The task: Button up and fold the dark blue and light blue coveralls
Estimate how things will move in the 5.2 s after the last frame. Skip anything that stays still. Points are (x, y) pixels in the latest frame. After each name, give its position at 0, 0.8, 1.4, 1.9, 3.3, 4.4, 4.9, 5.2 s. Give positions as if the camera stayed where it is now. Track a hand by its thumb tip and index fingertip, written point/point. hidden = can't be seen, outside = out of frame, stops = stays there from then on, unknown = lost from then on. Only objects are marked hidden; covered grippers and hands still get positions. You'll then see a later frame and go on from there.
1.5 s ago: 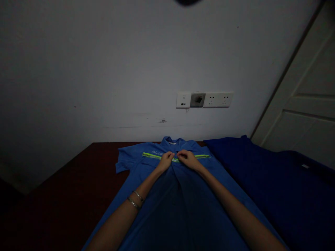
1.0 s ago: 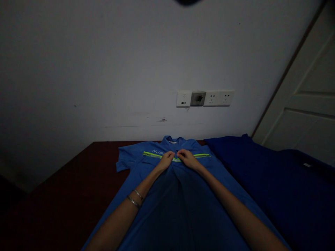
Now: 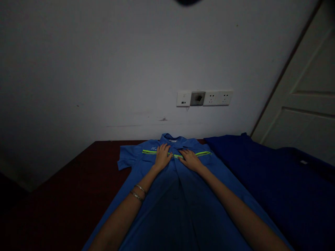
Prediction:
left hand: (171, 153)/(171, 147) (175, 175)/(175, 170) (170, 171)/(174, 172) (171, 161)/(174, 160) (172, 165)/(173, 165) (176, 170)/(178, 170) stops
right hand: (179, 158)/(178, 151) (184, 177)/(183, 175) (185, 175)/(179, 162) (176, 165)/(175, 158) (179, 180)/(183, 173) (182, 164)/(180, 165) (183, 166)/(180, 162) (183, 165)/(181, 162)

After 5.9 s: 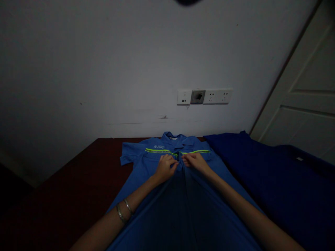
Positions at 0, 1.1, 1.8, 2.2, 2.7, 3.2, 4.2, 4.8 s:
light blue coverall shirt with reflective stripe: (184, 187) (183, 187) (183, 187) (183, 187) (183, 187) (183, 191) (186, 212) (187, 212)
left hand: (179, 163)/(179, 164) (177, 161)/(178, 165) (177, 159)/(175, 165) (177, 159)/(173, 164) (177, 160)/(174, 164) (178, 178)/(178, 178) (178, 203)/(173, 201) (187, 230)/(183, 228)
right hand: (183, 157)/(182, 161) (181, 163)/(178, 164) (181, 165)/(177, 163) (180, 164)/(178, 163) (180, 165)/(178, 164) (187, 175)/(182, 175) (188, 200)/(192, 199) (195, 207)/(199, 213)

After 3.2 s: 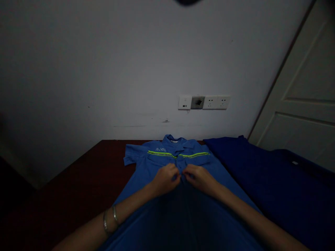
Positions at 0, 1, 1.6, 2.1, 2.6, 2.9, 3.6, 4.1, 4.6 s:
light blue coverall shirt with reflective stripe: (184, 190) (186, 210) (187, 210) (187, 206) stops
left hand: (179, 177)/(179, 178) (179, 201)/(173, 200) (187, 226)/(183, 224) (182, 206)/(184, 202) (182, 186)/(185, 185) (181, 178)/(183, 178) (181, 186)/(184, 176) (179, 183)/(183, 181) (180, 184)/(183, 182)
right hand: (187, 175)/(183, 176) (188, 199)/(192, 198) (195, 205)/(198, 211) (196, 202)/(200, 208) (197, 202)/(198, 206) (191, 186)/(191, 187) (183, 182)/(182, 180) (186, 190)/(186, 178) (195, 197)/(196, 201)

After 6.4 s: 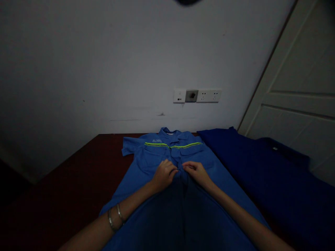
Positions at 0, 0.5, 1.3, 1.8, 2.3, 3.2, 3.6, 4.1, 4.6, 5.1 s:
light blue coverall shirt with reflective stripe: (181, 183) (181, 183) (181, 184) (181, 183) (181, 183) (180, 185) (180, 184) (180, 187) (182, 193) (182, 196)
left hand: (177, 171)/(178, 171) (177, 171)/(178, 172) (177, 170)/(178, 172) (176, 170)/(179, 171) (178, 168)/(178, 173) (177, 166)/(173, 172) (177, 166)/(172, 172) (176, 166)/(170, 171) (171, 144)/(169, 153) (174, 188)/(173, 194)
right hand: (184, 168)/(181, 168) (184, 167)/(180, 169) (181, 169)/(179, 169) (180, 170)/(176, 170) (180, 172)/(176, 172) (180, 177)/(177, 176) (181, 176)/(178, 175) (181, 177)/(178, 176) (187, 191)/(188, 193) (184, 199)/(190, 196)

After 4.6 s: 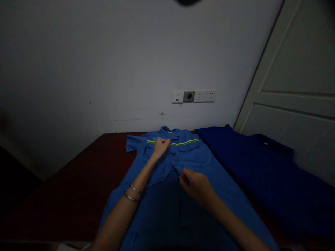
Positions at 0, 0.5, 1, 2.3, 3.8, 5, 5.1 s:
left hand: (169, 139)/(168, 148) (172, 176)/(171, 182) (170, 184)/(172, 185) (175, 188)/(176, 175) (173, 186)/(176, 185) (176, 189)/(179, 189) (175, 187)/(179, 188)
right hand: (182, 178)/(183, 180) (181, 185)/(186, 184) (183, 185)/(185, 184) (178, 185)/(177, 179) (183, 182)/(188, 180) (183, 181)/(180, 179) (181, 182)/(178, 181)

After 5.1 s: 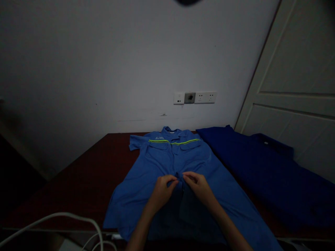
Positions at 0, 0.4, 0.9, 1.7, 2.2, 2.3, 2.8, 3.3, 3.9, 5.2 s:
left hand: (178, 181)/(180, 182) (177, 181)/(180, 182) (178, 182)/(180, 182) (176, 181)/(181, 182) (177, 182)/(180, 185) (176, 180)/(180, 183) (176, 177)/(177, 181) (177, 177)/(175, 178) (176, 178)/(173, 175) (177, 177)/(169, 176)
right hand: (183, 176)/(180, 176) (182, 176)/(179, 177) (182, 178)/(180, 178) (180, 181)/(178, 179) (179, 182)/(176, 177) (179, 180)/(177, 176) (178, 182)/(178, 177) (180, 181)/(178, 178) (180, 183)/(179, 180) (182, 183)/(180, 182)

